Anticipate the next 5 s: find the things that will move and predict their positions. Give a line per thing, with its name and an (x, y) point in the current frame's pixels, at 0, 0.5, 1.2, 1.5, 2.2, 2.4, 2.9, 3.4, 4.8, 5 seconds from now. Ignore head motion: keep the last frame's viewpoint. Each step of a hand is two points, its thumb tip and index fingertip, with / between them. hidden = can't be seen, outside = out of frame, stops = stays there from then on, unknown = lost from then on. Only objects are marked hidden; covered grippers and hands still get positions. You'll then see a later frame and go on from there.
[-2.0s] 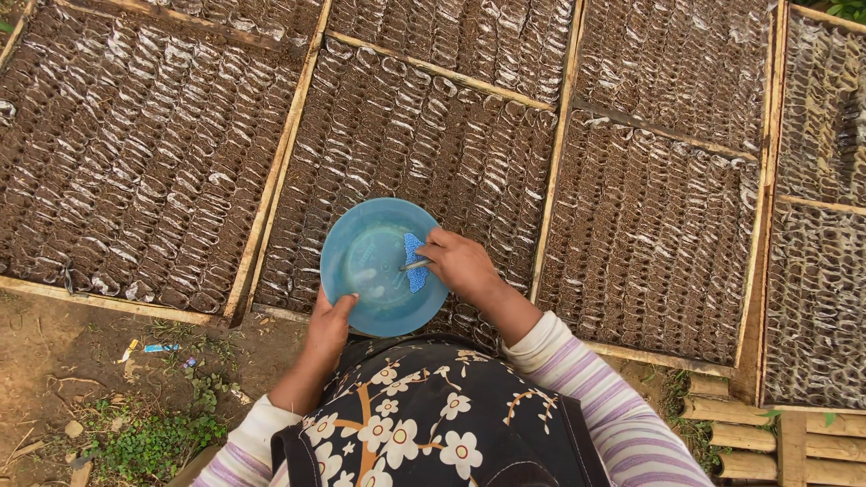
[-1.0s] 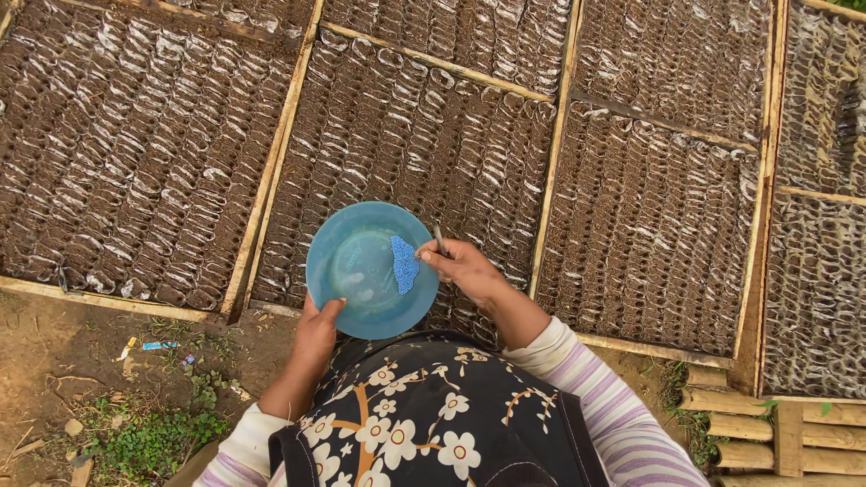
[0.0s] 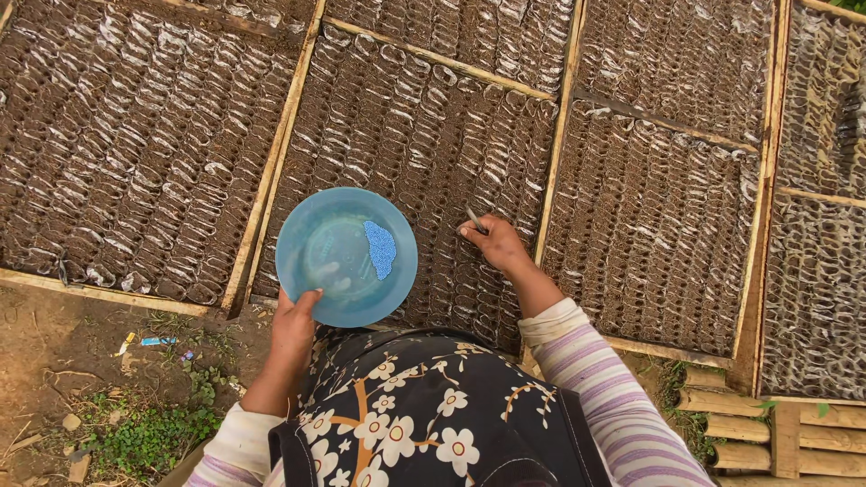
small thin planting stick: (476, 222) (473, 228) (475, 225) (478, 223) (469, 239) (475, 235) (481, 219) (480, 227) stops
right hand: (462, 232)/(464, 230) (461, 239)/(461, 238) (460, 234)/(456, 232) (471, 236)/(464, 238) (462, 256)/(461, 249) (460, 248)/(461, 246) (481, 214)/(465, 227) (473, 217)/(465, 235) (462, 222)/(461, 236) (465, 222)/(464, 236)

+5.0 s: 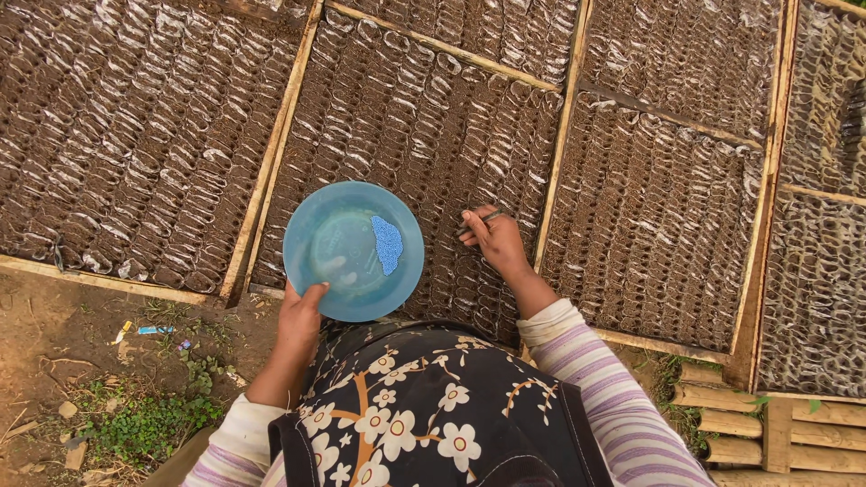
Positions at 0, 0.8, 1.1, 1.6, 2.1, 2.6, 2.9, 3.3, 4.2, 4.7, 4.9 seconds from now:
blue plastic bowl with blue seeds: (353, 252) (366, 255) (378, 261) (378, 242) (328, 208) (341, 198) (340, 200) (337, 202) (350, 226) (367, 242) (352, 234)
small thin planting stick: (482, 221) (412, 269) (408, 277) (400, 267) (485, 240) (475, 243) (474, 245) (473, 255) (461, 257) (401, 254) (458, 249)
left hand: (328, 289)/(309, 266) (338, 288)/(320, 265) (346, 294)/(332, 268) (345, 266)/(335, 241) (292, 224)/(285, 203) (298, 215)/(293, 196) (297, 218)/(292, 199) (299, 218)/(294, 197) (306, 242)/(305, 220) (322, 256)/(326, 232) (311, 248)/(312, 227)
right hand: (467, 214)/(465, 229) (423, 263)/(419, 253) (422, 261)/(423, 261) (419, 259)/(416, 259) (466, 248)/(470, 244) (463, 252)/(464, 251) (465, 252)/(465, 251) (464, 264)/(465, 263) (446, 262)/(448, 258) (399, 258)/(402, 253) (438, 253)/(438, 249)

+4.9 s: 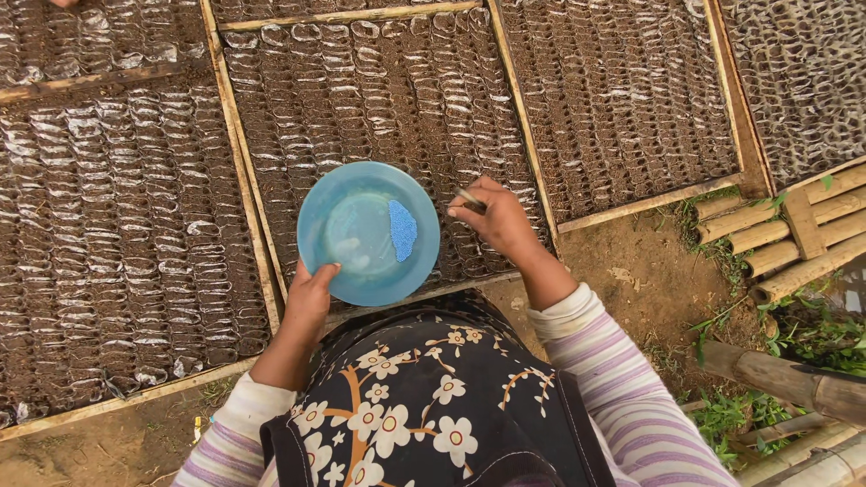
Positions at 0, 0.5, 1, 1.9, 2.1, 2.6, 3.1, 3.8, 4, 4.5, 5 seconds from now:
blue plastic bowl with blue seeds: (368, 234) (353, 233) (353, 236) (356, 238) (356, 239) (390, 254) (398, 261) (375, 254) (374, 260) (371, 279) (364, 286)
small thin planting stick: (470, 199) (482, 227) (483, 230) (496, 244) (496, 248) (443, 256) (443, 253) (504, 255) (513, 246) (406, 285) (393, 302)
left hand: (340, 265)/(328, 247) (318, 276)/(303, 259) (324, 272)/(307, 254) (329, 274)/(309, 251) (329, 276)/(311, 253) (358, 286)/(346, 265) (367, 293)/(359, 269) (347, 288)/(332, 264) (348, 293)/(332, 270) (346, 312)/(333, 291) (333, 328)/(327, 315)
right hand: (453, 212)/(452, 208) (481, 241)/(479, 237) (483, 242)/(481, 239) (488, 254)/(488, 253) (493, 257)/(491, 255) (444, 259)/(437, 247) (440, 259)/(436, 259) (498, 272)/(496, 266) (501, 266)/(503, 259) (421, 270)/(417, 263) (409, 285)/(402, 281)

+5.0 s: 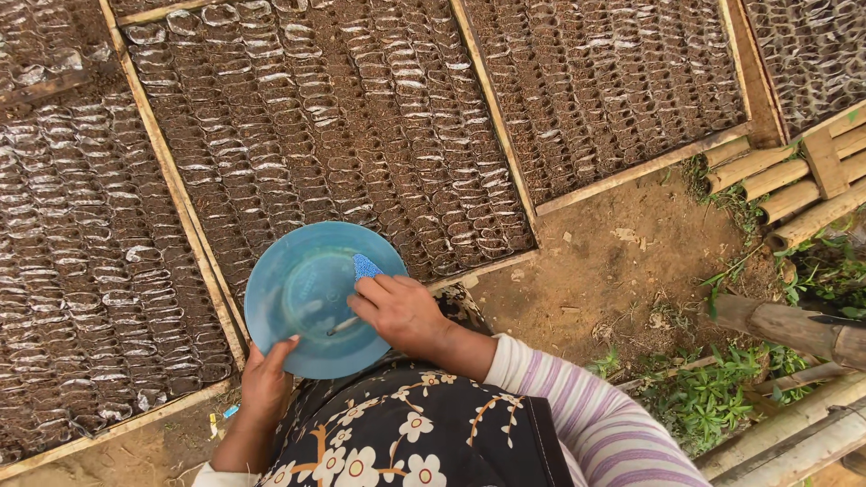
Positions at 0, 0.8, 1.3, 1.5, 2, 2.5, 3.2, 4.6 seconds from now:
blue plastic bowl with blue seeds: (326, 299) (315, 282) (336, 285) (342, 286) (338, 286) (299, 277) (302, 278) (294, 273)
small thin planting stick: (345, 325) (444, 269) (395, 289) (379, 290) (406, 254) (445, 250) (447, 247) (441, 223)
left hand: (294, 350)/(289, 334) (285, 328)/(269, 312) (305, 325)/(296, 309) (310, 326)/(300, 304) (305, 324)/(296, 308) (273, 322)/(255, 300) (274, 323)/(260, 303) (270, 319)/(252, 296)
right hand: (363, 304)/(353, 300) (439, 276)/(437, 273) (399, 282)/(393, 273) (389, 273)/(384, 269) (391, 267)/(390, 267) (439, 266)/(440, 262) (437, 261)/(435, 254) (428, 243)/(433, 238)

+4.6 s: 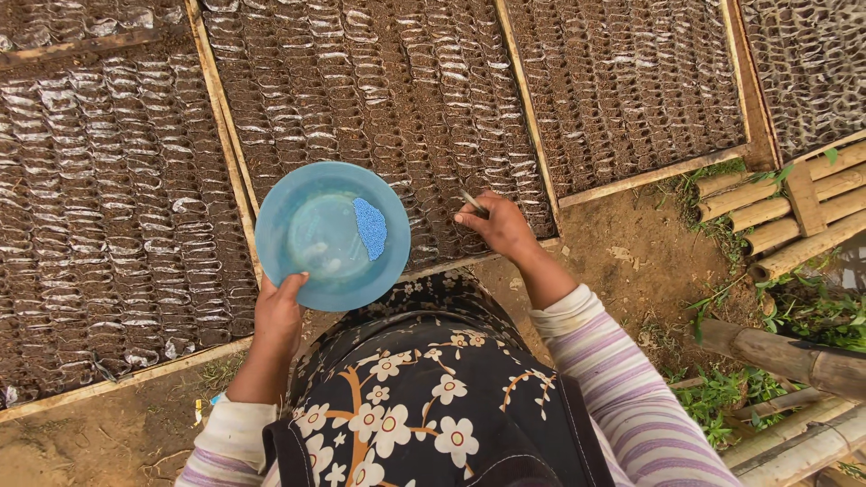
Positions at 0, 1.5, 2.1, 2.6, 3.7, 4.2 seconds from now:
blue plastic bowl with blue seeds: (333, 235) (327, 234) (332, 232) (352, 238) (328, 234) (327, 231)
small thin planting stick: (474, 203) (463, 190) (455, 189) (385, 244) (449, 177) (458, 166)
right hand: (460, 220)/(464, 216) (452, 201)/(451, 196) (444, 197)/(444, 194) (395, 229)/(389, 227) (449, 190)/(447, 188) (445, 175)/(446, 174)

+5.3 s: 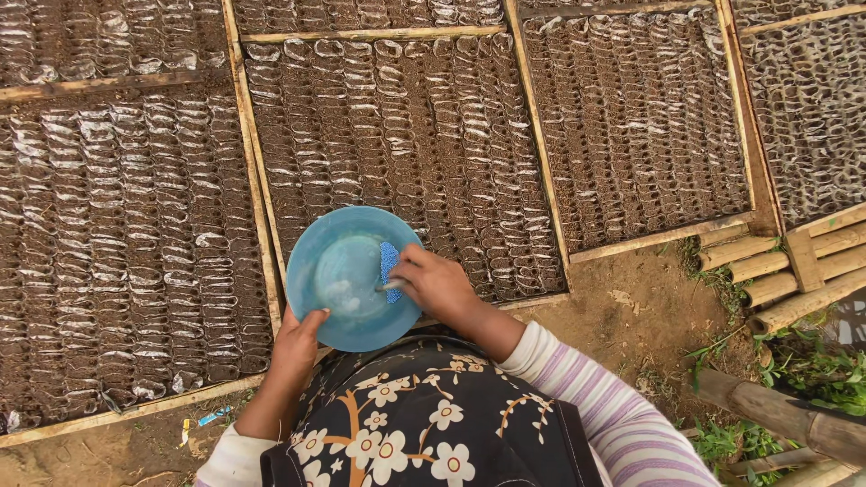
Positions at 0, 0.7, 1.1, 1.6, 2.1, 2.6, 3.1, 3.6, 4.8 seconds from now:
blue plastic bowl with blue seeds: (357, 279) (344, 254) (340, 243) (338, 231) (343, 229) (367, 248) (345, 264) (335, 260) (330, 278)
small thin planting stick: (392, 285) (462, 216) (474, 216) (472, 222) (468, 222) (402, 250) (475, 214) (463, 208) (489, 183)
left hand: (329, 312)/(317, 292) (315, 288)/(301, 271) (313, 279)/(297, 262) (313, 268)/(295, 253) (317, 267)/(303, 255) (336, 283)/(327, 262) (317, 296)/(299, 277) (315, 298)/(294, 284) (319, 322)/(294, 311)
right hand: (395, 284)/(395, 277) (456, 228)/(454, 223) (467, 225)/(464, 222) (465, 229)/(462, 225) (461, 226)/(457, 221) (409, 236)/(405, 232) (453, 228)/(452, 223) (453, 222)/(451, 220) (488, 167)/(467, 186)

